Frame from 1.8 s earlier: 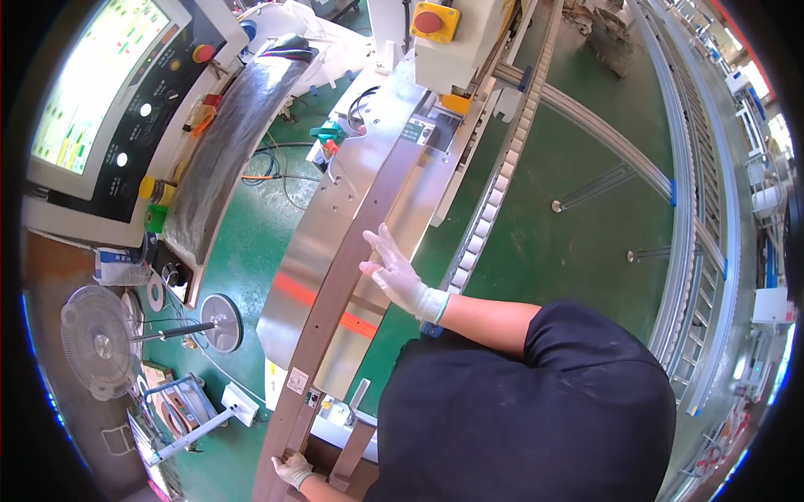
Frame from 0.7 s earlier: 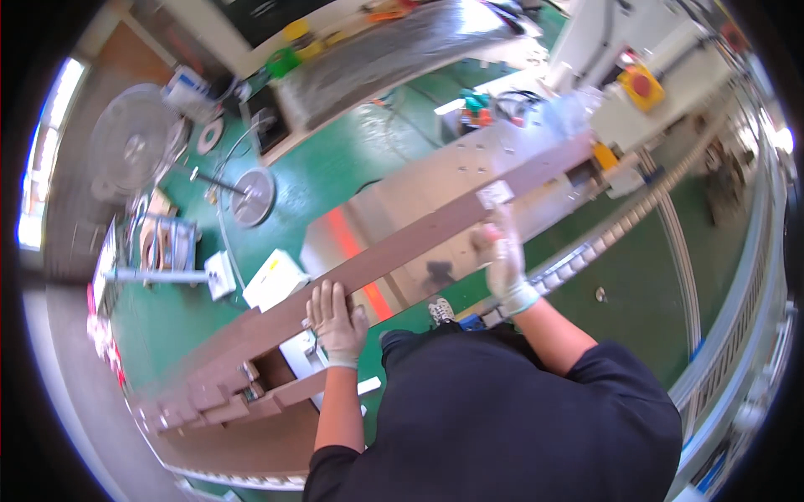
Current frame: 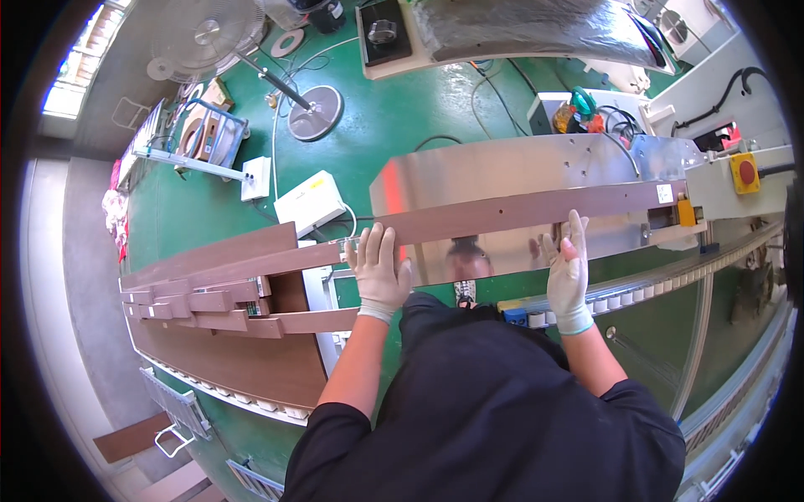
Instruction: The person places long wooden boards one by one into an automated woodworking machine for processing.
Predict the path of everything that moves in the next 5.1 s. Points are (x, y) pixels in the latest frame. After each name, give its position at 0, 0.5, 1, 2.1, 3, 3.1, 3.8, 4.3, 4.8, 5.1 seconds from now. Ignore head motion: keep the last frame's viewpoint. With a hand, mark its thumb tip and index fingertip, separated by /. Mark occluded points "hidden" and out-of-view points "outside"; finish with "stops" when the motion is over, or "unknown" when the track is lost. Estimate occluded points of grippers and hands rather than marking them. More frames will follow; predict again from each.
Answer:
long narrow brown board: (559, 206) (595, 202) (595, 202) hidden hidden hidden hidden hidden hidden hidden
short brown board with white label: hidden hidden hidden (176, 313) (176, 313) (176, 313) (173, 313) (174, 314) (184, 314) (193, 311)
left hand: (406, 262)/(389, 231) (405, 257)/(396, 227) (401, 258)/(395, 227) (256, 330)/(250, 327) (266, 312)/(277, 310) (275, 313)/(283, 312) (181, 301)/(170, 308) (189, 296)/(180, 299) (212, 316)/(195, 298) (202, 321)/(193, 304)
right hand: (567, 241)/(575, 211) (559, 253)/(563, 223) (599, 239)/(595, 210) (464, 235)/(461, 210) (482, 215)/(490, 197) (480, 213)/(490, 194) (488, 214)/(499, 192) (488, 219)/(497, 197) (481, 224)/(490, 202) (469, 224)/(478, 200)

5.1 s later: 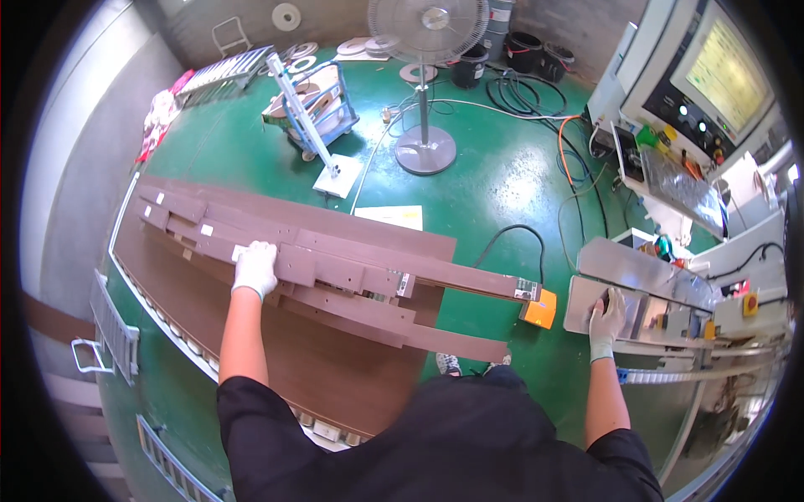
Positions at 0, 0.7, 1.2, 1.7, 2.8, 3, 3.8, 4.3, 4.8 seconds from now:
short brown board with white label: (268, 261) (501, 333) (614, 331) (650, 308) (683, 317) (697, 319) hidden hidden hidden
left hand: (273, 278)/(271, 253) (512, 351)/(516, 323) (551, 334)/(566, 299) (598, 306)/(604, 283) (608, 300)/(610, 277) (606, 298)/(610, 276) (557, 347)/(563, 322) (324, 282)/(312, 256) (260, 255)/(267, 228)
right hand: (600, 303)/(611, 289) (538, 353)/(531, 335) (646, 341)/(626, 338) (637, 326)/(635, 316) (690, 332)/(688, 324) (673, 322)/(680, 315) (623, 314)/(628, 301) (601, 306)/(607, 290) (613, 305)/(619, 295)

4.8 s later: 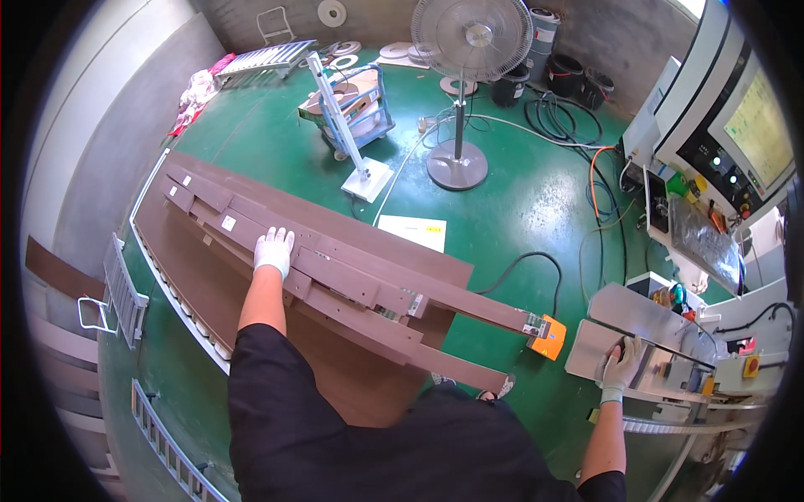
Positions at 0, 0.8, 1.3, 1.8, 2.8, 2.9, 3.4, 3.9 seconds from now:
medium brown board with white label: (258, 241) (300, 272) (429, 330) (579, 367) (663, 361) (667, 363) (670, 365) (689, 369)
left hand: (278, 256)/(288, 230) (315, 300)/(326, 261) (462, 360)/(478, 320) (496, 350)/(528, 315) (611, 358)/(627, 332) (613, 360)/(629, 334) (599, 358)/(609, 331) (598, 358)/(610, 335)
right hand: (619, 349)/(626, 339) (621, 350)/(629, 340) (546, 365)/(541, 347) (636, 390)/(626, 380) (632, 371)/(644, 364) (649, 373)/(649, 366) (695, 390)/(685, 375) (663, 380)/(667, 373)

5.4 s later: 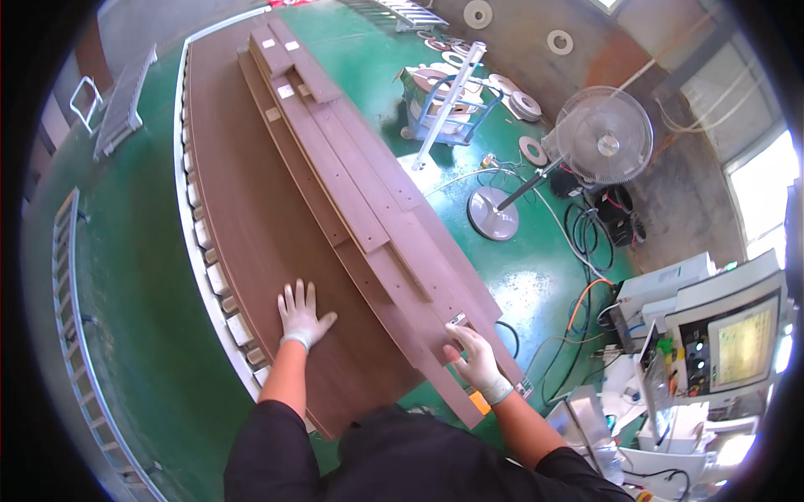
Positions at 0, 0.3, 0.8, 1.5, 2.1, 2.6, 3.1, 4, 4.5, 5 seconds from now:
long brown board with drilled holes: (364, 167) (364, 167) (368, 163) (376, 179) (409, 242) (423, 276) (424, 291) (416, 300) hidden hidden
narrow brown board with white label: (306, 67) (306, 67) (306, 67) (306, 67) (306, 67) (306, 67) (306, 67) (363, 181) (444, 306) (458, 360)
left hand: (333, 316)/(307, 284) (325, 271)/(299, 242) (316, 255)/(306, 242) (356, 231)/(330, 225) (388, 284)/(366, 268) (413, 330)/(398, 322) (364, 293)/(367, 288) (389, 236)/(413, 234) (452, 401)/(476, 379) (407, 329)/(440, 309)
right hand: (447, 349)/(448, 327) (408, 256)/(403, 223) (374, 192)/(400, 171) (372, 200)/(394, 183) (401, 251)/(419, 229) (426, 298)/(442, 271) (440, 323)/(458, 296) (481, 376)/(504, 352) (462, 409)/(489, 374) (504, 440)/(520, 416)

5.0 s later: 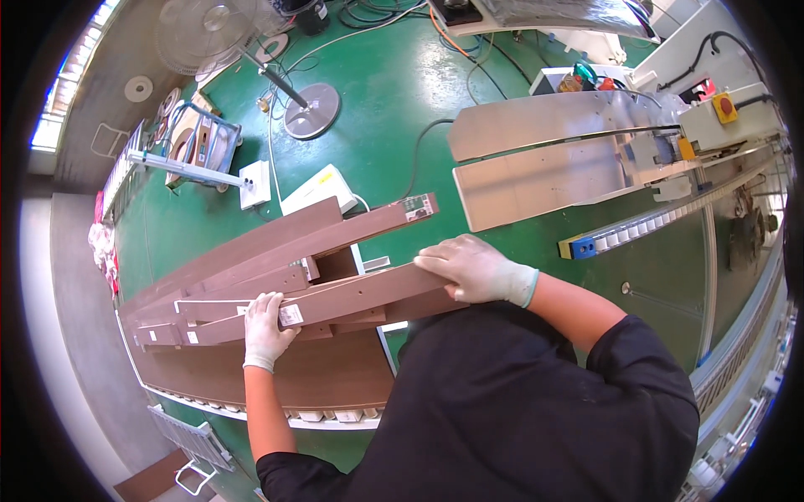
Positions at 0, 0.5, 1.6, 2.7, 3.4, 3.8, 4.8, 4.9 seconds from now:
narrow brown board with white label: (324, 302) (359, 290) (604, 146) (658, 139) (677, 139) hidden hidden hidden
left hand: (294, 329)/(280, 298) (305, 324)/(292, 290) (570, 162)/(569, 129) (622, 151)/(628, 132) (564, 175)/(566, 154) (561, 183)/(563, 158) stops
right hand: (449, 285)/(419, 260) (497, 267)/(473, 240) (641, 203)/(640, 201) (641, 203)/(641, 200) (640, 202)/(640, 200) (645, 203)/(645, 199) stops

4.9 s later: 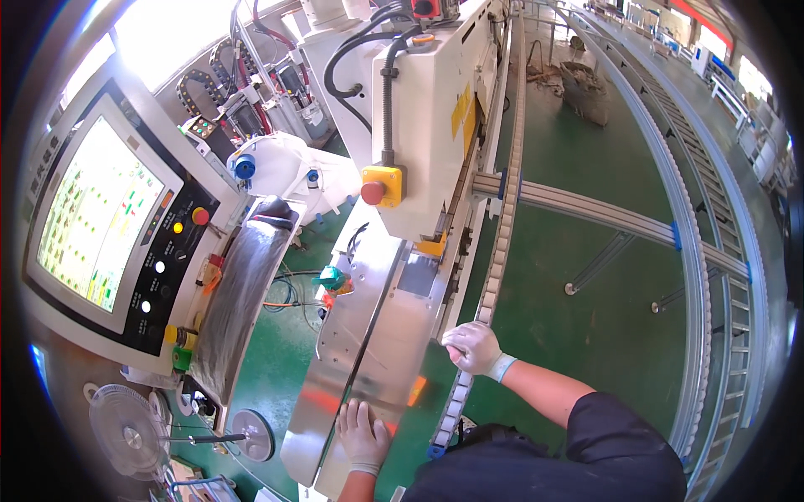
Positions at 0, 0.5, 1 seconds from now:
left hand: (378, 423)/(363, 406) (381, 421)/(363, 405) (429, 468)/(407, 462)

